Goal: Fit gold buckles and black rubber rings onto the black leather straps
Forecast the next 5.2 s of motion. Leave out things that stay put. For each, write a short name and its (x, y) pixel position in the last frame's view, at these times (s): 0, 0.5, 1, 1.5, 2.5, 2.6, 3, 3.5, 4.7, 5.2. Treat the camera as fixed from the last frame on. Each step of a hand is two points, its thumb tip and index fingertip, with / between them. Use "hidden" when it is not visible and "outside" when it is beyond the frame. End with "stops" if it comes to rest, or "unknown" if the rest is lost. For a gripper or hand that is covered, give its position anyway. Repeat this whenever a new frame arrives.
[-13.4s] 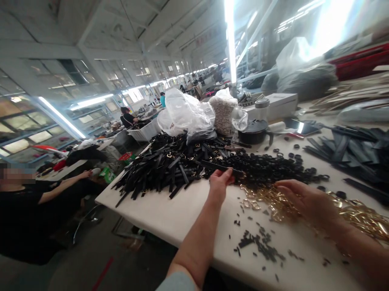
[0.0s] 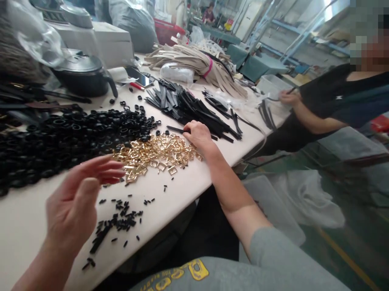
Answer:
black leather strap: (181, 131) (158, 142) (143, 164) (152, 166) (159, 160) (160, 159) (159, 161) (158, 160) (155, 166) (140, 166)
black rubber ring: hidden hidden hidden hidden hidden hidden (97, 155) (90, 157) (125, 171) (108, 166)
right hand: (185, 133)/(184, 131) (167, 142)/(161, 141) (149, 164)/(146, 164) (132, 175)/(130, 165) (143, 159)/(144, 162) (143, 159)/(144, 162) (141, 161)/(143, 163) (138, 160)/(140, 161) (129, 172)/(136, 171) (135, 167)/(135, 166)

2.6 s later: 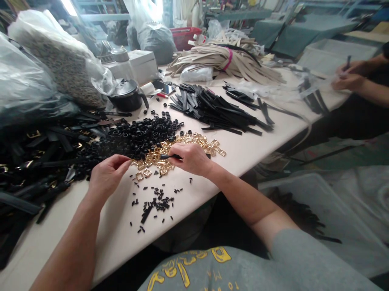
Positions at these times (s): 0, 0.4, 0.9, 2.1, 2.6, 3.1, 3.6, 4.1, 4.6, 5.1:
black leather strap: (184, 157) (184, 159) (183, 157) (181, 162) (169, 163) (175, 166) (178, 153) (168, 164) (177, 162) (175, 162)
black rubber ring: hidden (138, 155) (134, 156) (158, 166) (146, 163) (149, 166) (122, 160) (147, 168) (154, 169) (151, 164)
right hand: (171, 157)/(172, 159) (169, 159)/(171, 161) (167, 158)/(168, 159) (160, 167)/(166, 167) (165, 163)/(165, 163) (165, 162)/(171, 169) (171, 152)/(174, 160) (165, 166)/(168, 169) (158, 166)/(158, 161) (161, 164)/(162, 165)

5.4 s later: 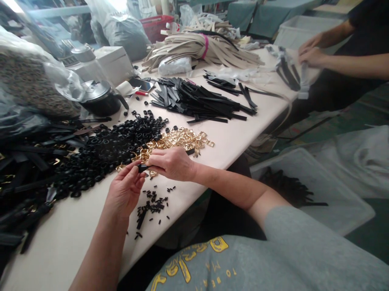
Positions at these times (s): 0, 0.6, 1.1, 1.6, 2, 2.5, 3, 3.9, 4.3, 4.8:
black leather strap: (165, 161) (165, 160) (162, 161) (156, 166) (157, 167) (157, 166) (157, 167) (155, 167) (155, 171) (156, 167)
left hand: (140, 165)/(137, 162) (140, 164)/(137, 160) (140, 165)/(136, 161) (146, 168)/(141, 164) (146, 169)/(142, 167) (148, 171)/(149, 171) (144, 170)/(144, 172) (149, 173)/(144, 170) unknown
right hand: (146, 167)/(151, 168) (147, 163)/(149, 164) (150, 163)/(144, 157) (146, 164)/(139, 161) (149, 162)/(139, 156) (147, 172)/(151, 168) (158, 168)/(159, 171) (149, 174)/(156, 173) (146, 178)/(155, 173) (152, 169)/(153, 171)

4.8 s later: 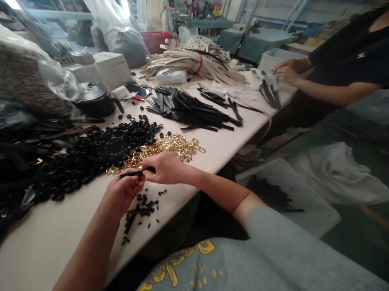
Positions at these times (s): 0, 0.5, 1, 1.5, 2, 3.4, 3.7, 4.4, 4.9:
black leather strap: (149, 170) (158, 166) (159, 164) (163, 162) (165, 160) (162, 162) (157, 165) (155, 164) (153, 167)
gold buckle: hidden hidden hidden hidden (126, 177) hidden (124, 169) (126, 167) (127, 171)
left hand: (141, 178)/(139, 173) (140, 174)/(137, 174) (139, 173)/(138, 177) (113, 169)/(113, 170) (128, 180)/(124, 179) unknown
right hand: (145, 172)/(146, 173) (141, 174)/(141, 169) (141, 171)/(146, 170) (145, 166)/(149, 166) (146, 164)/(149, 165) (143, 166)/(146, 166) (138, 169)/(141, 169) (137, 167)/(140, 166) (134, 171)/(137, 170)

